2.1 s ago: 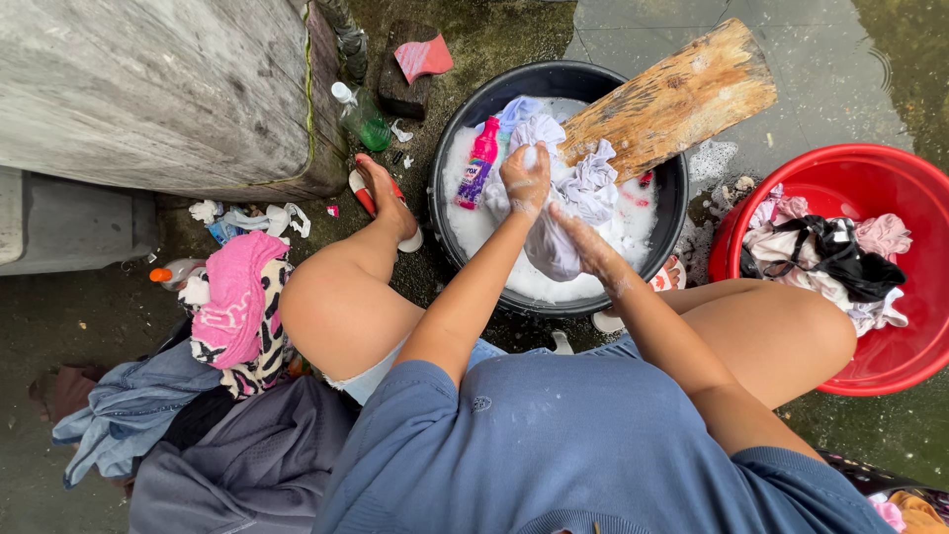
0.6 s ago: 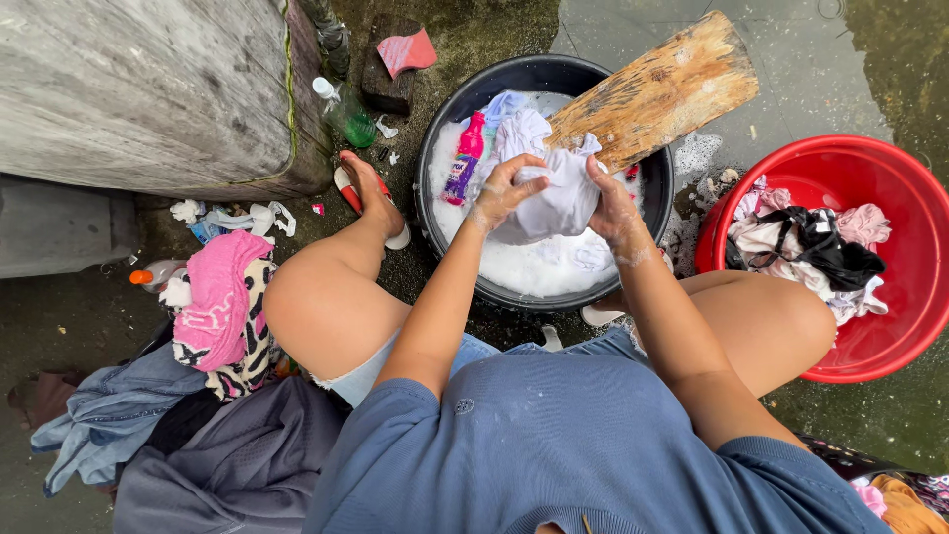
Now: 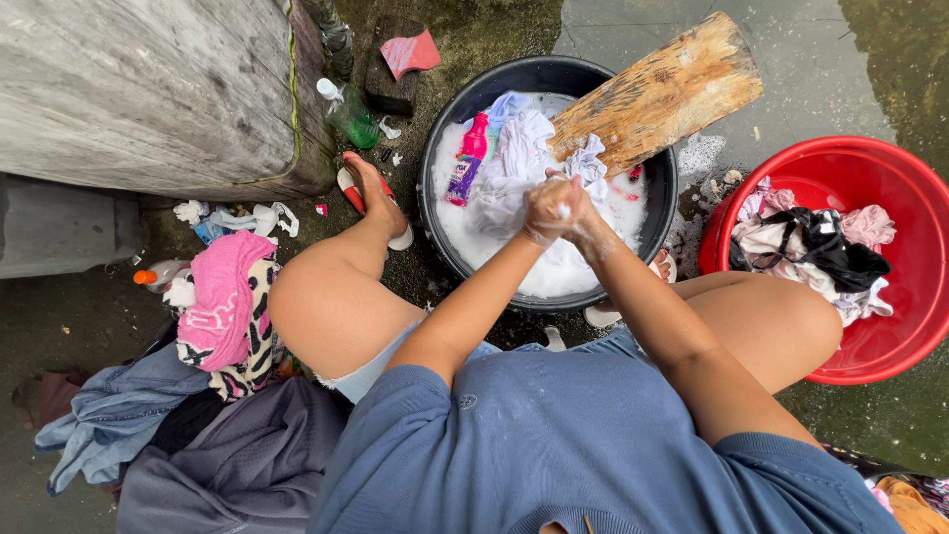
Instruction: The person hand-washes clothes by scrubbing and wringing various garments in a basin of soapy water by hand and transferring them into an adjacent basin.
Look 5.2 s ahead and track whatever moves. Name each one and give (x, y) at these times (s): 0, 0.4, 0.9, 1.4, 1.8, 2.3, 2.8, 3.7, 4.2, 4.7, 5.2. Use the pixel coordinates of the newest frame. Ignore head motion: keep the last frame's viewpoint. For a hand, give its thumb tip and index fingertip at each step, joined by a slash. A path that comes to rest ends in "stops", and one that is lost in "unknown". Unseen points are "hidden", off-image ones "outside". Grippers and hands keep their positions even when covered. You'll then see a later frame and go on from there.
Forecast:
white shirt with black print: (531, 181) (563, 195) (542, 191) (563, 189) (550, 182) (536, 212) (549, 211) (548, 191) (554, 191) (565, 200) (589, 187)
left hand: (568, 168)/(554, 186) (530, 212)/(517, 202) (587, 196)/(583, 204) (551, 157)/(554, 170) (577, 184)/(568, 177) (568, 192)/(558, 191) (559, 187)/(545, 200) (576, 210)/(566, 211) (540, 161)/(530, 149) (550, 217)/(543, 192) (602, 150)/(589, 148)
right hand: (568, 166)/(547, 175) (642, 160)/(608, 158) (556, 183)/(541, 194) (603, 170)/(602, 174) (560, 171)/(545, 182) (563, 189)/(550, 197) (559, 209)/(568, 216) (568, 199)/(553, 205) (580, 174)/(566, 177) (575, 211)/(581, 202) (621, 194)/(612, 198)

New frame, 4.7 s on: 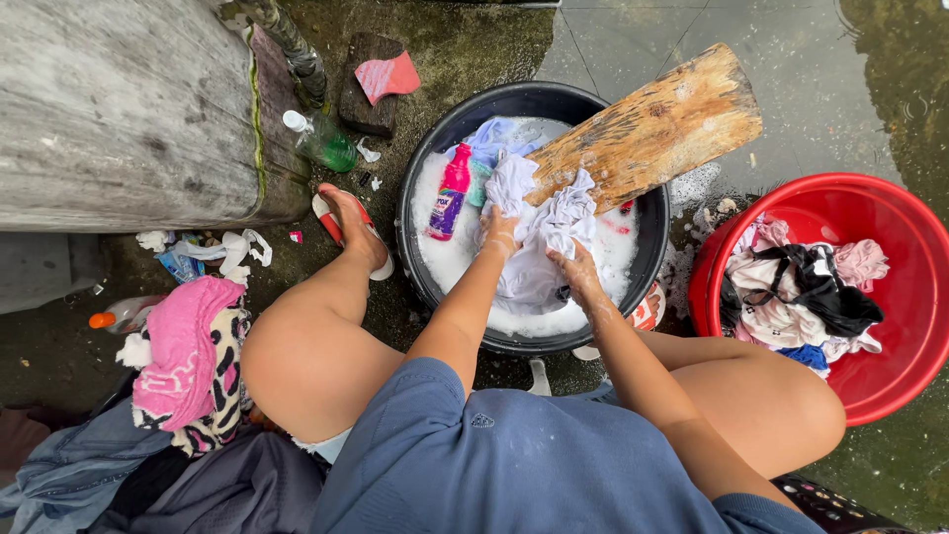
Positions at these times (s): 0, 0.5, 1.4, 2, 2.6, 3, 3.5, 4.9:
white shirt with black print: (540, 237) (563, 237) (561, 263) (544, 229) (540, 233) (555, 222) (557, 211) (526, 243)
left hand: (524, 253)/(517, 225) (576, 206)/(563, 199) (523, 281)/(530, 262) (517, 205)/(509, 210) (515, 235)/(521, 205) (548, 139)/(530, 130) (550, 140)/(553, 123) (519, 143)/(509, 125)
right hand: (549, 255)/(556, 242) (596, 245)/(587, 246) (667, 243)/(610, 238) (526, 262)/(511, 264) (592, 203)/(558, 200) (557, 169)/(559, 175) (568, 144)/(579, 108) (520, 137)/(528, 133)

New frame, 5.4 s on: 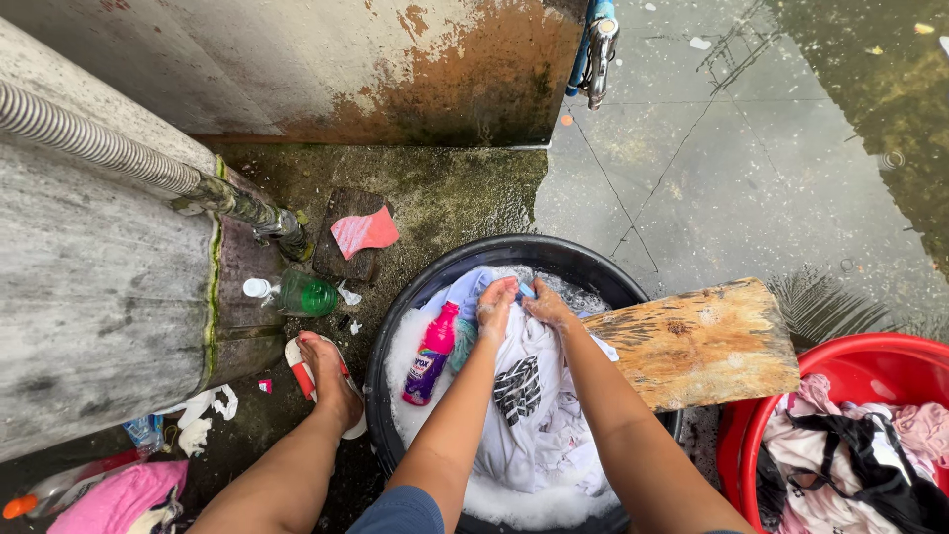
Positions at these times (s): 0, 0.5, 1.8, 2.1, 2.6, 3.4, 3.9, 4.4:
white shirt with black print: (528, 400) (528, 400) (563, 439) (539, 440) (555, 489) (539, 407) (547, 391) (553, 393)
blue soap bar: (525, 289) (505, 311) outside outside (425, 533) (464, 478) (460, 416) hidden
left hand: (514, 283)/(515, 274) (519, 304)/(512, 297) outside outside/(527, 500) (435, 497)/(443, 464) (451, 442)/(465, 443) (465, 426)/(462, 408) (511, 453)/(513, 452)
right hand: (521, 299)/(528, 290) (530, 319)/(508, 310) (520, 488)/(534, 447) (612, 463)/(583, 436) outside (584, 427)/(559, 413) (522, 485)/(532, 462) (524, 496)/(531, 486)

